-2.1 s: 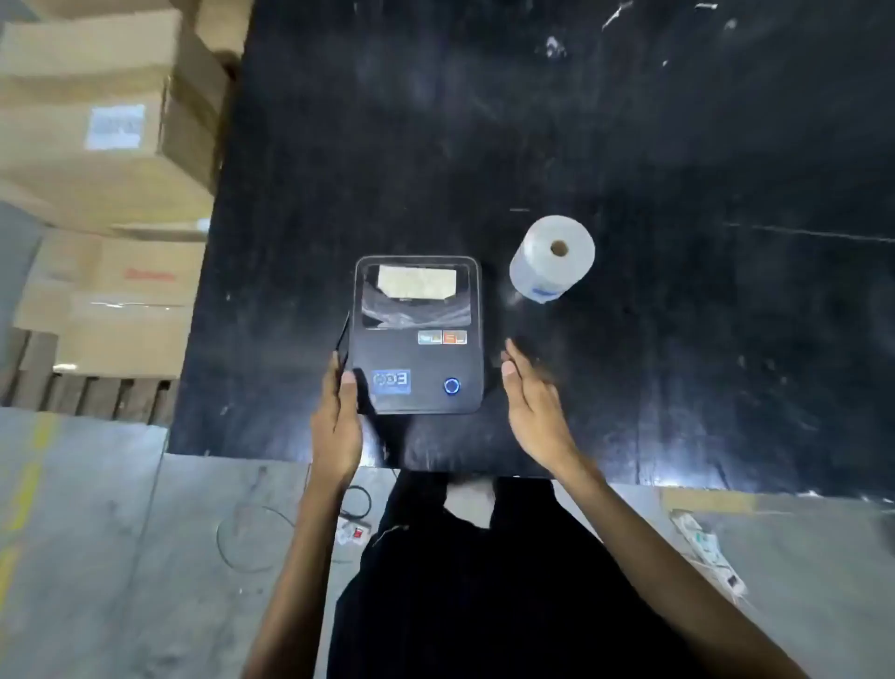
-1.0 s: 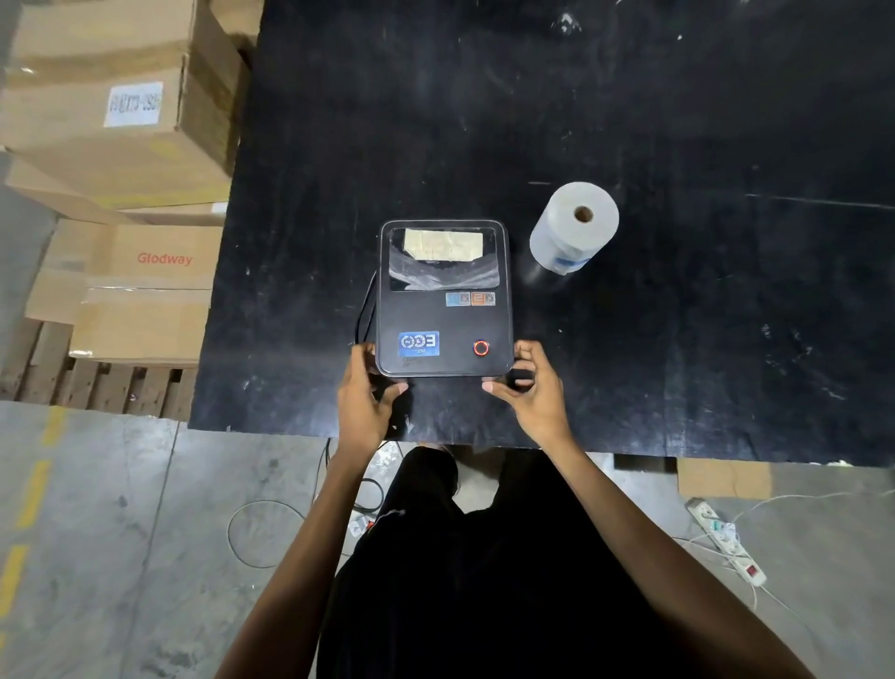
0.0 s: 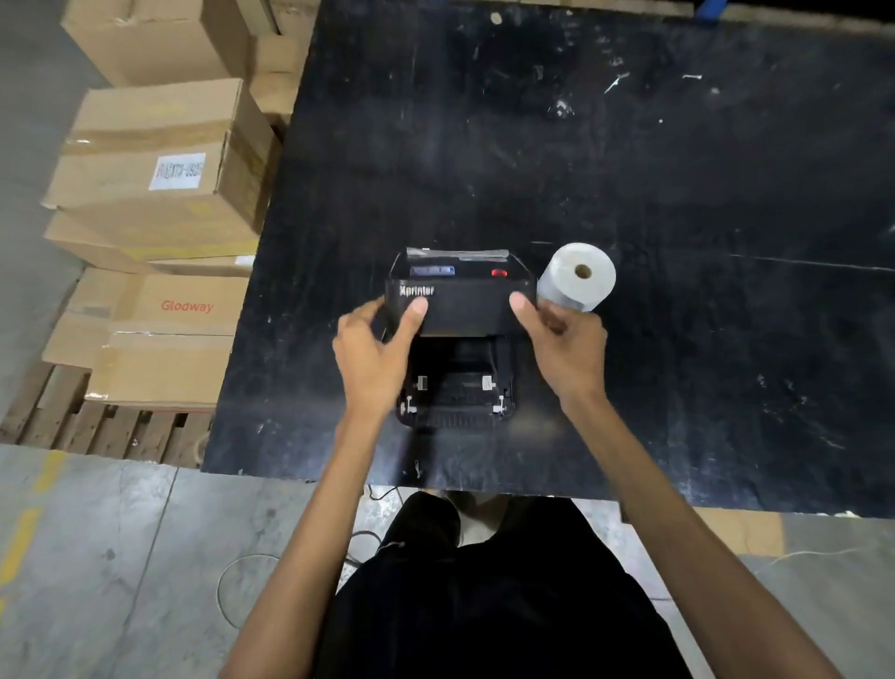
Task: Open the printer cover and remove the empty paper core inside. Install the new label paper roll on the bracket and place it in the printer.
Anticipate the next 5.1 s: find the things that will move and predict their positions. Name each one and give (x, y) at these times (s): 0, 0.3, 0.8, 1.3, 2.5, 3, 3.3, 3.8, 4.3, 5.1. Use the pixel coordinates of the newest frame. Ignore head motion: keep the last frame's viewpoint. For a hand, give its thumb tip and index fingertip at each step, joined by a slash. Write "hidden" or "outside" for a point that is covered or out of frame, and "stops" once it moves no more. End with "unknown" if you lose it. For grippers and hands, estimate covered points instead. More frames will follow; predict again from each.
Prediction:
black label printer cover: (459, 287) (458, 211) stops
brown cardboard core: hidden (453, 327) (452, 324) (452, 323) (626, 352) (686, 359) (680, 347) (588, 347) (572, 383) (569, 399)
black roll spindle with flange: hidden (471, 327) (466, 324) (466, 321) (656, 346) (724, 354) (723, 340) (711, 336) (678, 363) (669, 349)
black spindle end plate: hidden (415, 326) (413, 322) (413, 320) (561, 319) (560, 355) stops
left hand: (417, 300)/(394, 299) (390, 231)/(391, 229) (395, 346)/(399, 324) (409, 337)/(406, 318) (564, 330)/(549, 324) (576, 376)/(553, 364) (671, 330)/(652, 323) (592, 363)/(595, 338) (575, 391)/(576, 374) (586, 308)/(553, 268)
right hand: (515, 298)/(510, 304) (518, 225)/(530, 221) (501, 345)/(498, 320) (490, 340)/(498, 318) (690, 350)/(669, 346) (745, 369)/(741, 358) (741, 349)/(725, 341) (740, 350)/(727, 342) (700, 369)/(696, 366) (629, 311)/(619, 275)

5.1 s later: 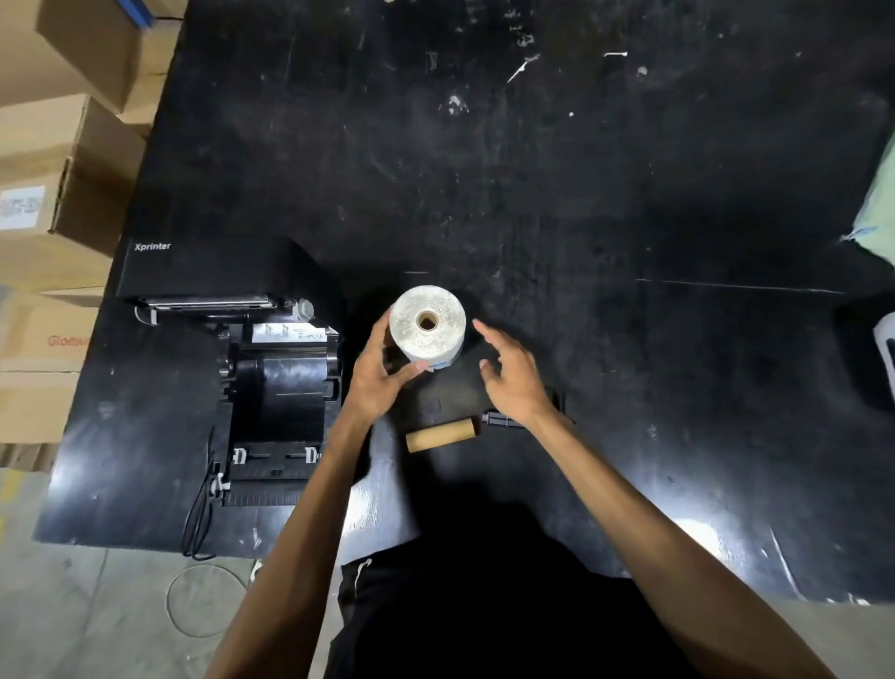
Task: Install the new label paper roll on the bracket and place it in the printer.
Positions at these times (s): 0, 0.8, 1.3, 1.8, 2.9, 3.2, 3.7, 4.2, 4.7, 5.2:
white label paper roll: (428, 328) (452, 313) (438, 342) (435, 385) (419, 358) (430, 364) (446, 381) (468, 387) (493, 348) (493, 364)
blue tape strip: (439, 364) (472, 328) (433, 339) (431, 383) (484, 357) (490, 357) (497, 360) stops
left hand: (429, 366)/(399, 315) (461, 308)/(432, 292) (423, 311)/(449, 314) (426, 359)/(447, 358) (400, 326)/(421, 332) (418, 330)/(436, 336) (439, 338)/(454, 347) (474, 348)/(481, 358) (502, 329)/(471, 331) (489, 352)/(484, 352)
right hand: (486, 365)/(477, 321) (501, 287)/(481, 271) (483, 337)/(472, 305) (463, 377)/(459, 374) (497, 356)/(503, 354) (490, 355)/(506, 342) (496, 297)/(471, 329) (501, 348)/(496, 361) (535, 336)/(532, 351) (562, 350)/(539, 354)

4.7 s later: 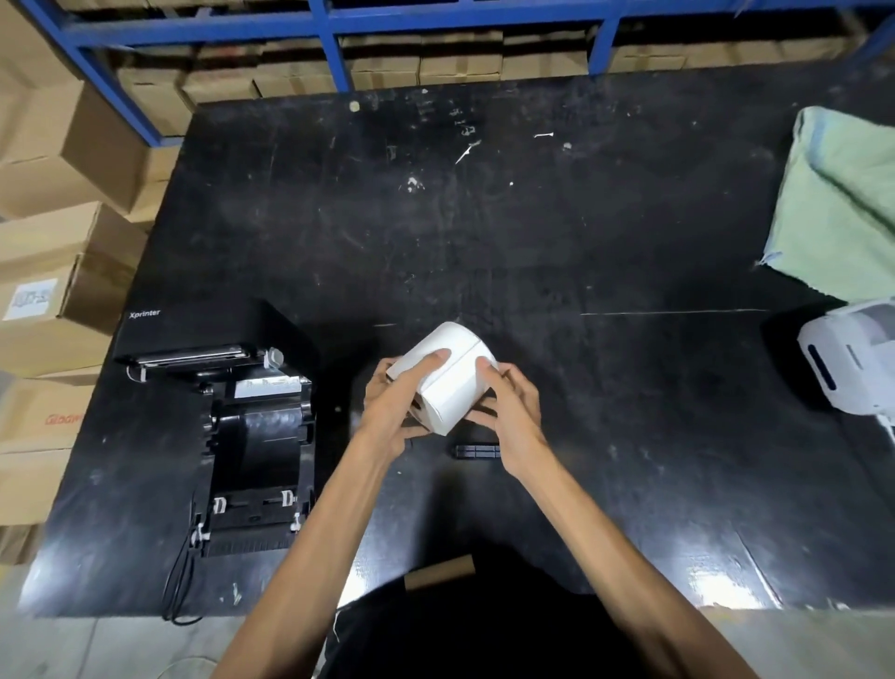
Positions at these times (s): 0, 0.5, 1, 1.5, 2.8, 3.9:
white label paper roll: (442, 377) (445, 392) (410, 412) (396, 423) (381, 431) (462, 394)
black roll spindle with flange: (480, 451) (480, 451) (495, 454) (495, 447) (473, 399) hidden
left hand: (444, 357)/(423, 365) (435, 378)/(436, 382) (392, 397)/(403, 397) (378, 408)/(389, 406) (367, 425)/(369, 397) (454, 394)/(432, 334)
right hand: (475, 362)/(474, 375) (499, 371)/(483, 378) (529, 438)/(532, 448) (532, 452)/(534, 453) (512, 382)/(507, 386) (493, 407)/(484, 377)

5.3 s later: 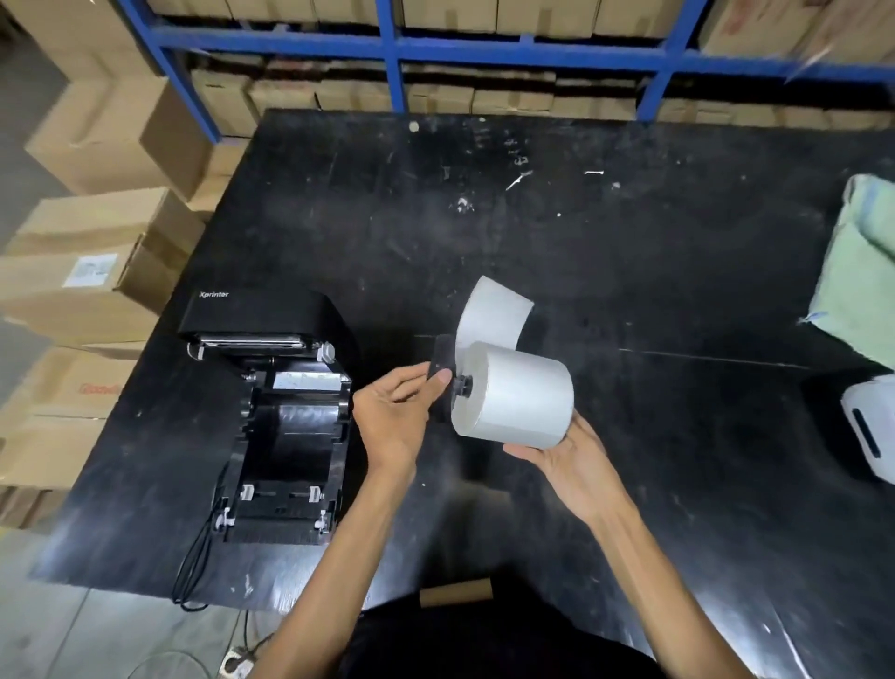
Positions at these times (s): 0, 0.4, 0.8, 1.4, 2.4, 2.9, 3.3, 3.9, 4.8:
white label paper roll: (513, 396) (509, 395) (475, 418) (334, 411) (252, 503) (253, 500) (243, 443) (237, 387) (164, 401)
black roll spindle with flange: (464, 385) (458, 384) (412, 411) (257, 411) (184, 506) (180, 506) (182, 444) (178, 387) (98, 402)
black spindle end plate: (442, 375) (448, 388) (418, 416) (264, 412) (193, 507) (189, 506) (189, 445) (188, 382) (105, 399)
left hand: (446, 371)/(434, 364) (440, 397)/(444, 374) (411, 434)/(408, 402) (252, 429)/(259, 397) (179, 525)/(200, 445) (168, 530)/(203, 451) (180, 462)/(202, 396) (166, 401)/(159, 376) (104, 414)/(97, 394)
right hand: (541, 414)/(530, 391) (540, 411)/(530, 391) (522, 422)/(507, 415) (393, 412)/(376, 414) (301, 494)/(283, 493) (306, 495)/(294, 481) (294, 440)/(279, 433) (293, 401)/(275, 387) (224, 392)/(223, 379)

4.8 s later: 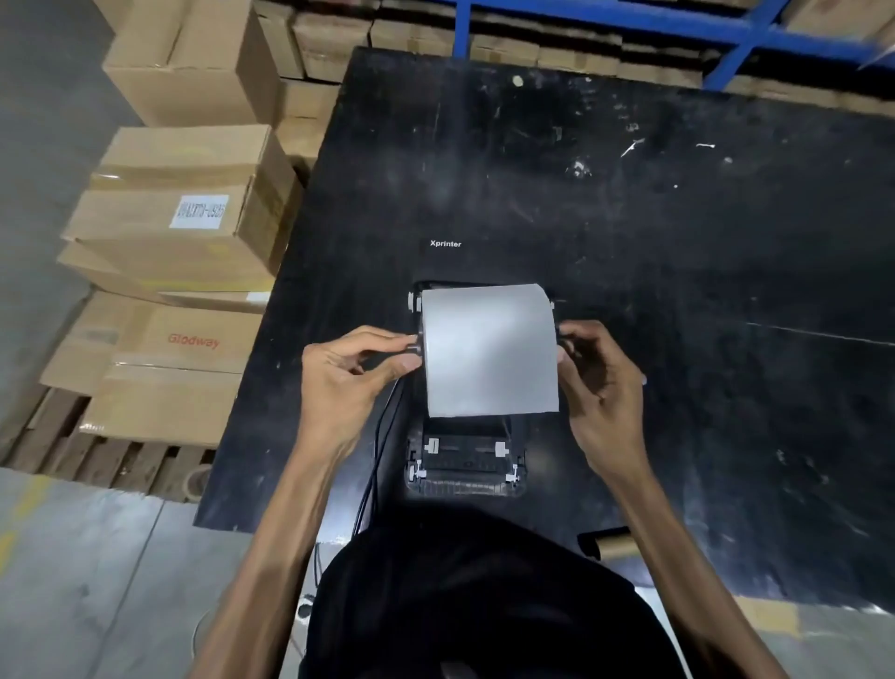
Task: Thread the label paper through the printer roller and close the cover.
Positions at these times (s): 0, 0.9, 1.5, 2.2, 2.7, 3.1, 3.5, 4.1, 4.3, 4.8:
white label paper roll: (488, 350) (473, 387) (472, 391) stops
black spindle end plate: (422, 346) (433, 385) (433, 389) hidden hidden hidden hidden hidden hidden hidden
left hand: (422, 361)/(413, 340) (415, 386)/(418, 381) (417, 390)/(420, 384) (438, 401)/(430, 421) (439, 442)/(434, 451) (432, 427)/(432, 427) (438, 430)/(439, 428) (427, 433)/(433, 442) (439, 426)/(436, 439) (454, 460)/(443, 435)
right hand: (554, 343)/(550, 330) (525, 391)/(525, 383) (521, 399)/(521, 387) (499, 400)/(510, 413) (504, 442)/(503, 440) (502, 433)/(503, 436) (504, 430)/(505, 433) (498, 433)/(499, 438) (499, 434)/(500, 439) (483, 476)/(488, 441)

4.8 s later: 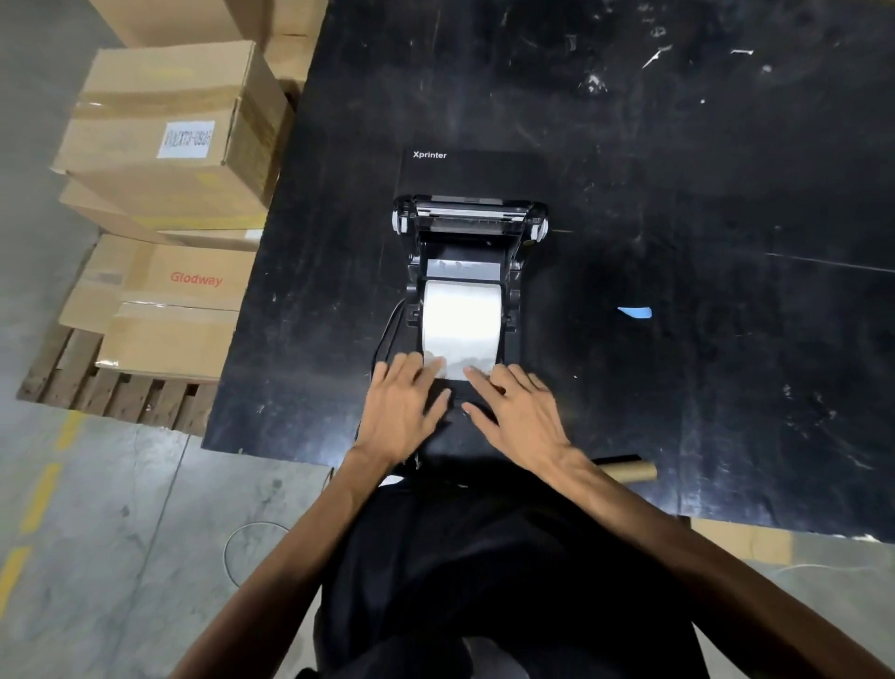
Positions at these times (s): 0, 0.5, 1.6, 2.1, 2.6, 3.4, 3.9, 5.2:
left hand: (443, 385)/(433, 363) (442, 394)/(430, 384) (446, 391)/(435, 381) (433, 390)/(432, 389) (415, 399)/(430, 384) (411, 417)/(426, 412) (422, 446)/(436, 443) (415, 460)/(414, 443)
right hand: (473, 402)/(479, 369) (478, 383)/(482, 380) (493, 394)/(493, 392) (477, 394)/(490, 385) (494, 393)/(487, 386) (507, 427)/(501, 420) (488, 446)/(485, 449) (493, 461)/(496, 455)

